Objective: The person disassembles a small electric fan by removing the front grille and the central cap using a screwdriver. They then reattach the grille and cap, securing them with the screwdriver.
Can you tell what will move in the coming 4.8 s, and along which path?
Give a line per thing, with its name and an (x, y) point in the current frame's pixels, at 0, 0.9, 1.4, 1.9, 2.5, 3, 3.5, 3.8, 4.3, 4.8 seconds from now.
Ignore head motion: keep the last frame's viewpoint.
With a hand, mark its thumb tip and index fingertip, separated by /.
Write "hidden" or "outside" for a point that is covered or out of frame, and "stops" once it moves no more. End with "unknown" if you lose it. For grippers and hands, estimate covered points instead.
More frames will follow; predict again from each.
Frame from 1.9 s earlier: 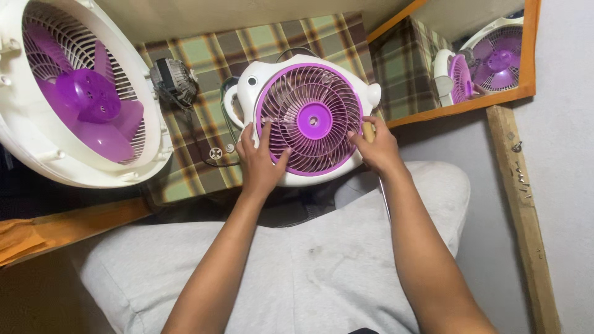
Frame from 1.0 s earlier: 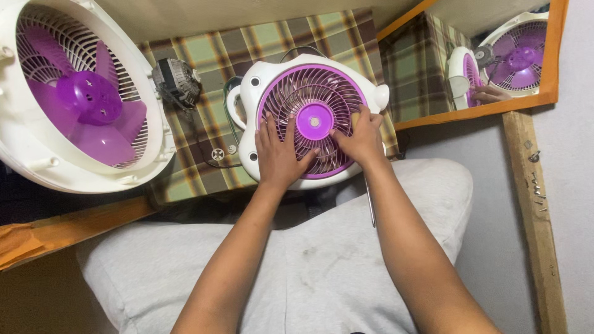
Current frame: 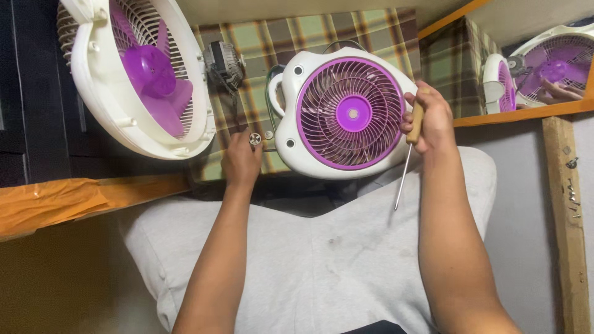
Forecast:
wooden-handled screwdriver: (409, 151) (413, 147) (413, 145) (413, 143) (414, 145) (417, 144) (417, 145) (418, 143) hidden hidden
small round white cap: (254, 139) (251, 139) (250, 141) (251, 140) (330, 117) hidden hidden hidden (348, 115) (348, 115)
left hand: (260, 144)/(249, 130) (258, 143)/(243, 137) (256, 147)/(241, 124) (257, 145)/(239, 117) (332, 124)/(330, 87) (339, 119)/(355, 89) (341, 123)/(354, 105) (339, 127)/(346, 112) (323, 162)/(298, 125) (286, 155)/(271, 132)
right hand: (421, 96)/(420, 82) (429, 90)/(422, 78) (426, 88)/(421, 76) (428, 88)/(423, 76) (432, 87)/(428, 75) (438, 87)/(434, 74) (439, 85)/(435, 72) (439, 86)/(436, 72) (420, 96)/(414, 103) (405, 106)/(401, 114)

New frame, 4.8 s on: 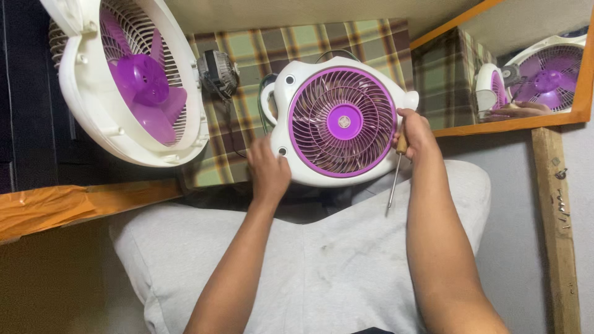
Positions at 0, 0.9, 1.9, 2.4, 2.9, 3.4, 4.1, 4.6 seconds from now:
wooden-handled screwdriver: hidden (409, 109) (412, 97) (419, 95) (404, 95) (399, 96) (390, 96) (379, 94)
small metal screw with washer: (261, 135) (259, 132) (342, 119) stops
left hand: (282, 158)/(267, 135) (265, 137)/(258, 131) (343, 130)/(338, 121) (343, 129)/(338, 123) (343, 128)/(338, 122) (342, 129)/(339, 122) stops
right hand: (401, 111)/(397, 118) (451, 96)/(462, 95) (458, 83)/(464, 90) (453, 78)/(480, 71) (412, 87)/(463, 66) (404, 92)/(452, 70) (379, 99)/(424, 70) (375, 92)/(394, 74)

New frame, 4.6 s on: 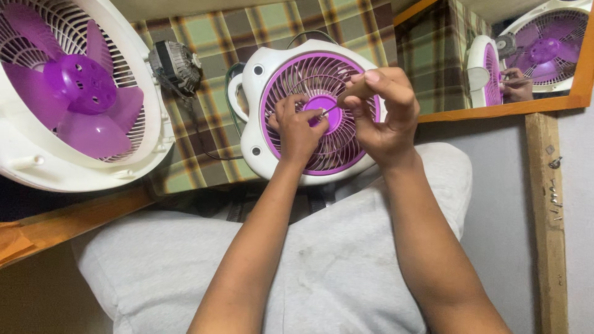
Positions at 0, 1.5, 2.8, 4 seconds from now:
right hand: (350, 92)/(367, 75) (348, 96)/(370, 70) (347, 103)/(373, 75) (349, 99)/(354, 75)

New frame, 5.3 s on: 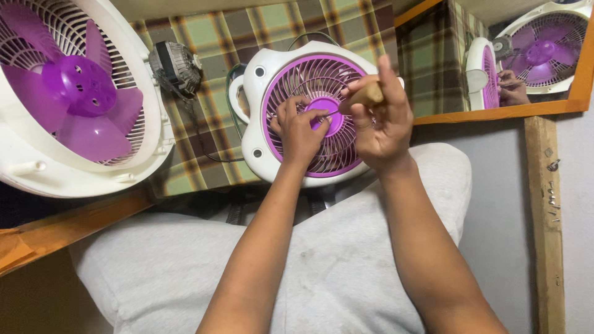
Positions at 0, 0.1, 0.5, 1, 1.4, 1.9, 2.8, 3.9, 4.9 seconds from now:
wooden-handled screwdriver: (355, 101) (357, 101) (357, 106) (362, 100) (363, 100) (363, 104) (362, 101) (362, 99) (369, 99)
right hand: (349, 111)/(378, 67) (340, 113)/(371, 81) (363, 114)/(376, 83) (361, 100)/(390, 71) (353, 99)/(388, 78) (344, 100)/(374, 85) (349, 108)/(378, 85) (360, 100)/(384, 84) (368, 99)/(391, 78)

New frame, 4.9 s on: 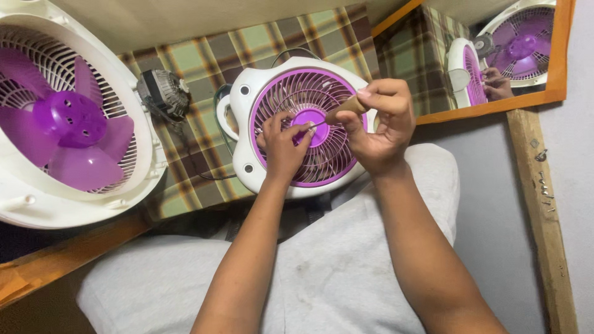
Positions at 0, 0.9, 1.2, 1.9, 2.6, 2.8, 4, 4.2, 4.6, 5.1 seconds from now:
wooden-handled screwdriver: (344, 111) (335, 113) (332, 114) (336, 118) (335, 116) (334, 115) (332, 110) (330, 109) (335, 110) (341, 110)
left hand: (313, 136)/(309, 128) (314, 135)/(310, 128) (315, 134)/(311, 127) (313, 136)/(310, 129) (314, 136)/(310, 129) (313, 136)/(310, 129) (332, 122)/(329, 102) (327, 127)/(328, 102) (332, 123)/(330, 100) (332, 124)/(330, 105)
right hand: (343, 111)/(363, 90) (344, 113)/(355, 92) (344, 119)/(355, 94) (338, 116)/(341, 88) (335, 117)/(353, 95) (347, 120)/(343, 95) (330, 112)/(337, 91) (327, 112)/(334, 93) (330, 121)/(345, 94) (323, 120)/(354, 90)

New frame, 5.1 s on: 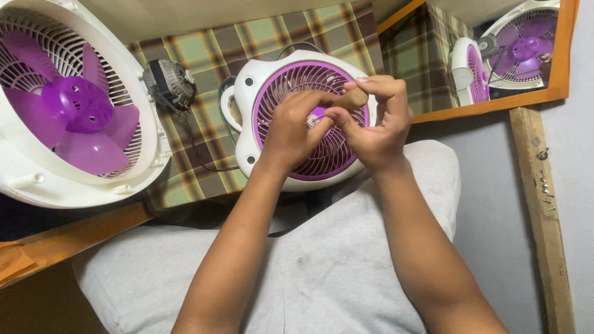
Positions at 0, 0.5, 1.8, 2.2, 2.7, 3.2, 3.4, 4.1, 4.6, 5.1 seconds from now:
wooden-handled screwdriver: (344, 103) (346, 105) (332, 106) (334, 102) (341, 96) (347, 104) (342, 104) (330, 114) (334, 113) (336, 111)
left hand: (335, 118)/(334, 99) (319, 131)/(314, 102) (316, 177)/(299, 117) (313, 181)/(307, 128) (314, 178)/(306, 129) (318, 180)/(309, 127) stops
right hand: (326, 112)/(358, 83) (332, 111)/(363, 91) (342, 105)/(345, 77) (334, 102)/(346, 81) (339, 98)/(356, 72) (351, 95)/(375, 84) (363, 97)/(369, 73) (330, 120)/(336, 99) (338, 105)/(355, 89) (333, 107)/(348, 85)

